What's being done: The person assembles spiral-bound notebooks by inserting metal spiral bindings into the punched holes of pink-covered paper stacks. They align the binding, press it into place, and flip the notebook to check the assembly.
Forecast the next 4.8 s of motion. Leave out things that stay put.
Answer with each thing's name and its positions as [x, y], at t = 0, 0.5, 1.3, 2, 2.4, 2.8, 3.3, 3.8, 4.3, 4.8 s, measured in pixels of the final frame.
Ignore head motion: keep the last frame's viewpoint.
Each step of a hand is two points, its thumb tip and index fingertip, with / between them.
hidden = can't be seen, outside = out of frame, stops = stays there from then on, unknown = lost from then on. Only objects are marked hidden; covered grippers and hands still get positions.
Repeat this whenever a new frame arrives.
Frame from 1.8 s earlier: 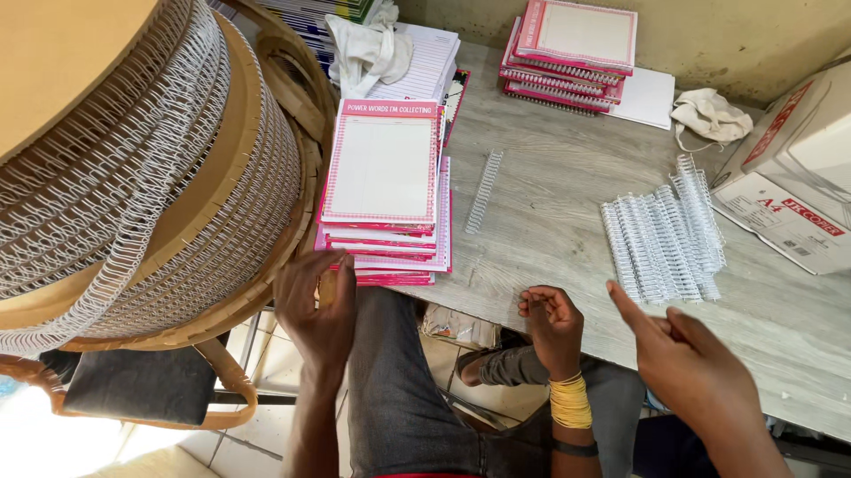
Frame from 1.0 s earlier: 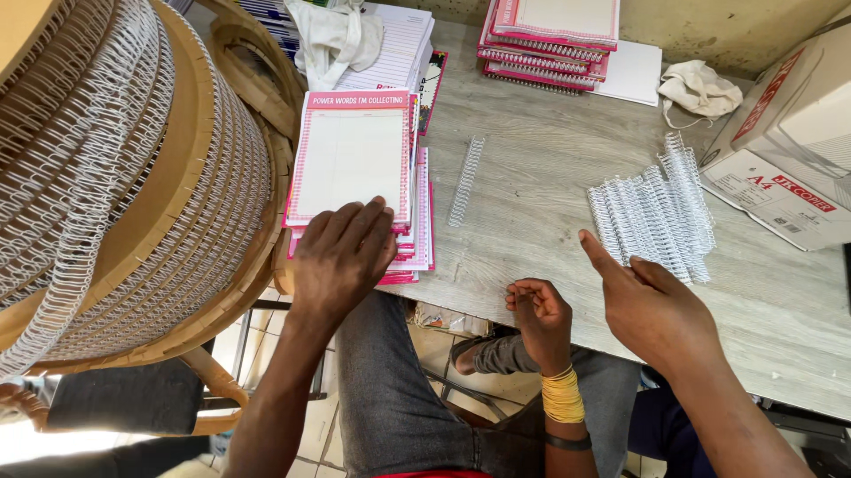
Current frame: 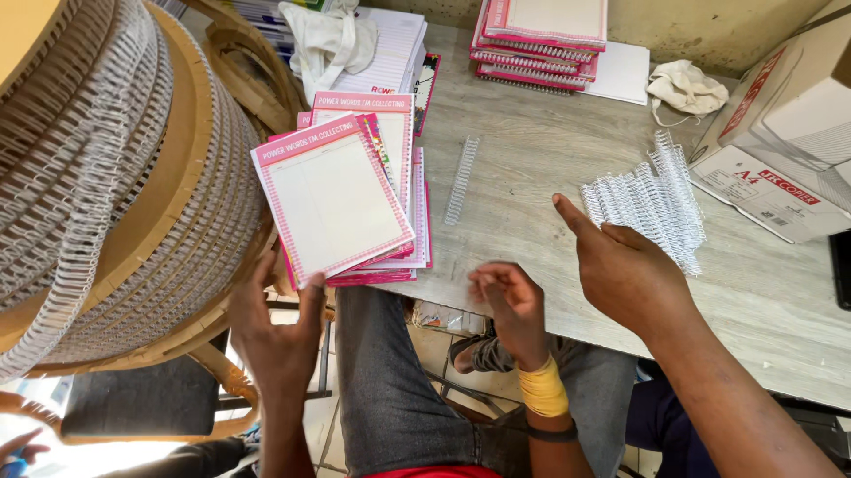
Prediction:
pink-bordered punched paper stack: [332, 199] [334, 202] [421, 220] [484, 332] [484, 373] [522, 286] [538, 282] [548, 285] [543, 284] [540, 289]
left hand: [321, 284]/[275, 260] [343, 294]/[294, 274] [362, 308]/[327, 302] [448, 356]/[452, 348] [444, 353]/[446, 336] [484, 287]/[481, 274] [497, 281]/[498, 269] [502, 288]/[500, 272] [490, 274]/[498, 280] [479, 317]/[489, 324]
right hand: [486, 288]/[482, 279] [425, 263]/[423, 232] [500, 257]/[500, 272] [487, 402]/[476, 407] [531, 383]/[522, 361] [561, 340]/[580, 308] [580, 315]/[594, 297] [596, 310]/[595, 298] [597, 301]/[583, 298] [593, 296]/[582, 297]

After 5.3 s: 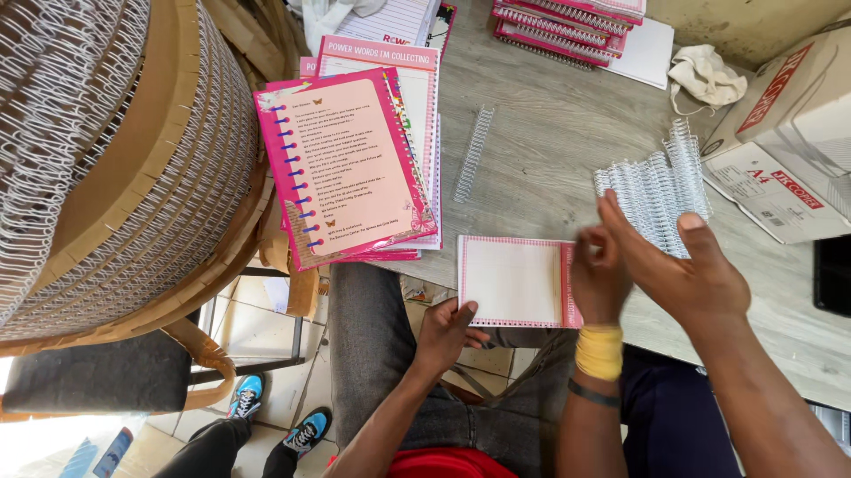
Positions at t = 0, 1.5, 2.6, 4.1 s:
white metal spiral binding: [475, 154] [527, 341] [531, 333] [527, 328]
left hand: [474, 312]/[480, 325] [472, 316]/[480, 321] [480, 332]/[482, 322] [471, 316]/[466, 329]
right hand: [577, 240]/[585, 239] [494, 341]/[492, 334] [493, 333]/[501, 363] [564, 330]/[546, 353]

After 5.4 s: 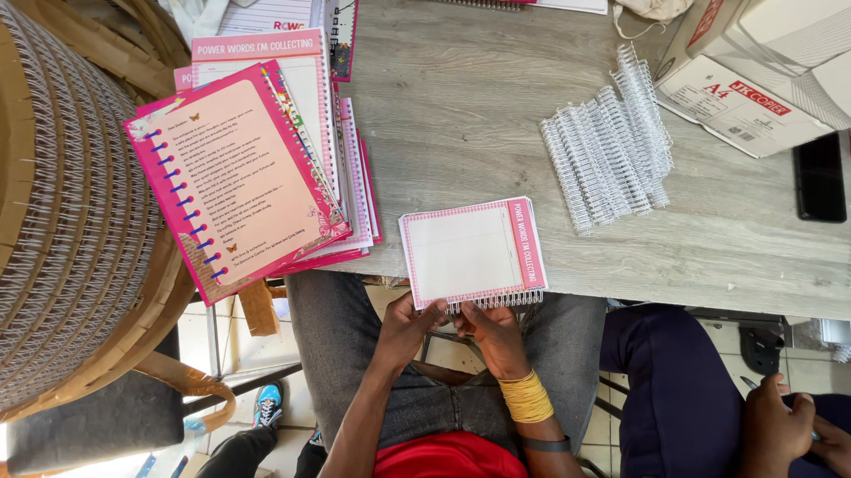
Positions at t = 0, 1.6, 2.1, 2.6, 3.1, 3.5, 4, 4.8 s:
right hand: [466, 311]/[465, 332] [527, 320]/[518, 323] [541, 321]/[539, 310] [519, 317]/[510, 322] [720, 303]/[705, 280] [579, 312]/[548, 344] [511, 220]/[510, 212] [528, 330]/[512, 326]

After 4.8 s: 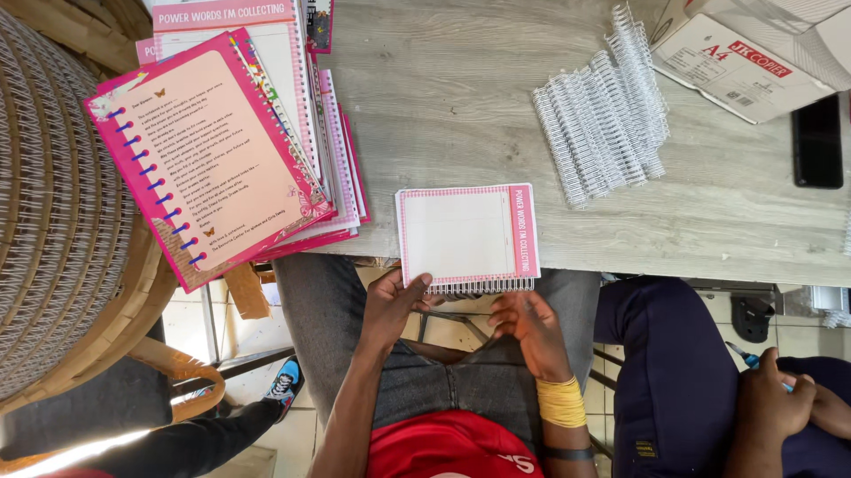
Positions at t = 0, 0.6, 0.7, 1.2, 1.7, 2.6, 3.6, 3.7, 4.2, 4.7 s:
pink-bordered punched paper stack: [467, 235] [468, 234] [468, 235] [468, 232] [467, 232] [467, 237] [425, 217] stops
white metal spiral binding: [480, 285] [480, 286] [481, 287] [478, 283] [479, 284] [505, 281] [506, 193] stops
pink cover with letter and quote: [207, 161] [207, 161] [207, 161] [207, 161] [207, 161] [207, 161] [200, 175] [251, 167] [513, 250] [473, 286]
butterfly Girl Power cover: [273, 97] [273, 97] [273, 97] [273, 97] [273, 97] [273, 97] [258, 114] [348, 133] [525, 160] [473, 194]
left hand: [427, 286]/[425, 290] [436, 290]/[435, 291] [442, 294]/[437, 292] [444, 291]/[440, 291] [443, 288]/[439, 295] [464, 327]/[451, 351] [177, 323]/[197, 291] [244, 338]/[245, 316] [448, 327]/[429, 269] [427, 283]/[438, 261]
right hand: [522, 306]/[506, 303] [528, 274]/[519, 306] [531, 273]/[520, 305] [482, 292]/[474, 300] [500, 276]/[495, 308] [500, 267]/[503, 260] [487, 236]/[521, 200] [503, 252]/[523, 211] [535, 293]/[534, 256] [550, 293]/[540, 283]

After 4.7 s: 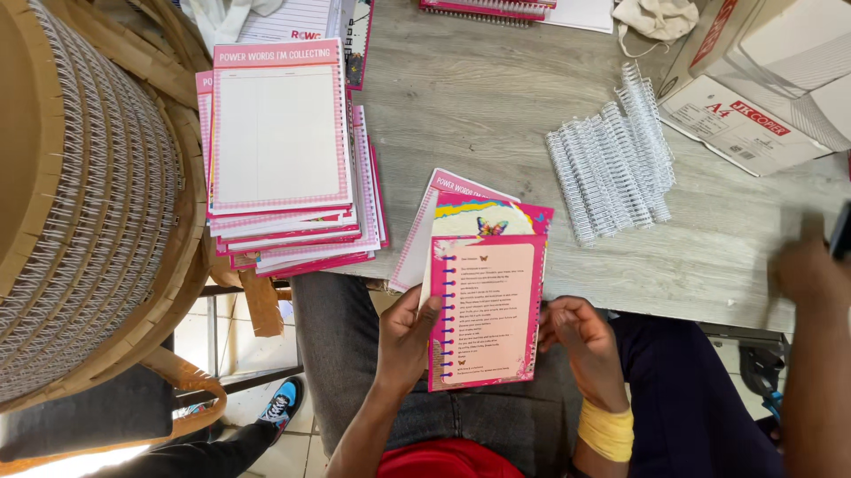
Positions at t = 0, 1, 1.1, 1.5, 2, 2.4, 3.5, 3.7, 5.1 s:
pink cover with letter and quote: [485, 313] [564, 320] [555, 309] [535, 302] [494, 351] [489, 332] [581, 339] [659, 400] [598, 289]
butterfly Girl Power cover: [489, 226] [448, 261] [445, 262] [466, 278] hidden hidden [446, 278] [464, 284] hidden
left hand: [441, 307]/[452, 287] [432, 320]/[427, 292] [434, 323]/[426, 293] [464, 337]/[463, 302] [445, 344]/[476, 358] [409, 313]/[410, 300] [391, 307]/[414, 302] [408, 312]/[424, 319] [470, 319]/[474, 323]
right hand: [559, 325]/[549, 316] [604, 329]/[594, 305] [604, 328]/[597, 308] [581, 322]/[584, 305] [666, 375]/[572, 304] [539, 357]/[542, 312] [641, 335]/[626, 316] [608, 323]/[598, 343] [611, 330]/[620, 299]

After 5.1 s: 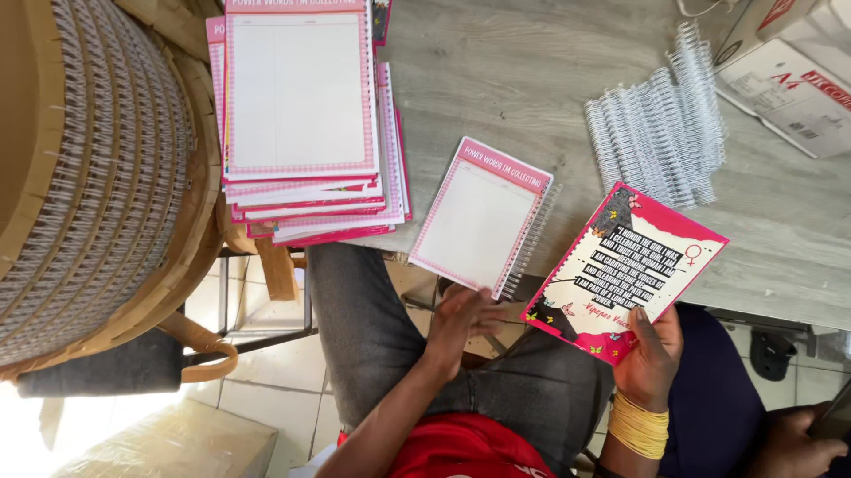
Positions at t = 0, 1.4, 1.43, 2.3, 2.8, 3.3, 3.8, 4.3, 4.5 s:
pink-bordered punched paper stack: [480, 216] [456, 226] [456, 226] [468, 244] [532, 239] [489, 258] stops
white metal spiral binding: [531, 240] [506, 244] [506, 244] [529, 255] [581, 276] [506, 308] stops
pink cover with letter and quote: [625, 275] [573, 258] [573, 258] [574, 259] [481, 217] hidden hidden hidden hidden
left hand: [489, 300]/[492, 304] [478, 302]/[480, 308] [478, 302]/[480, 309] [503, 316]/[505, 296] [518, 340]/[513, 296] [465, 319]/[454, 297] [458, 308]/[451, 288] stops
right hand: [637, 318]/[647, 287] [596, 283]/[595, 277] [595, 283]/[594, 277] [596, 292]/[603, 260] [551, 309]/[566, 297] [482, 320]/[475, 322] [521, 306]/[515, 325] [543, 304]/[540, 313] [541, 304]/[540, 321]

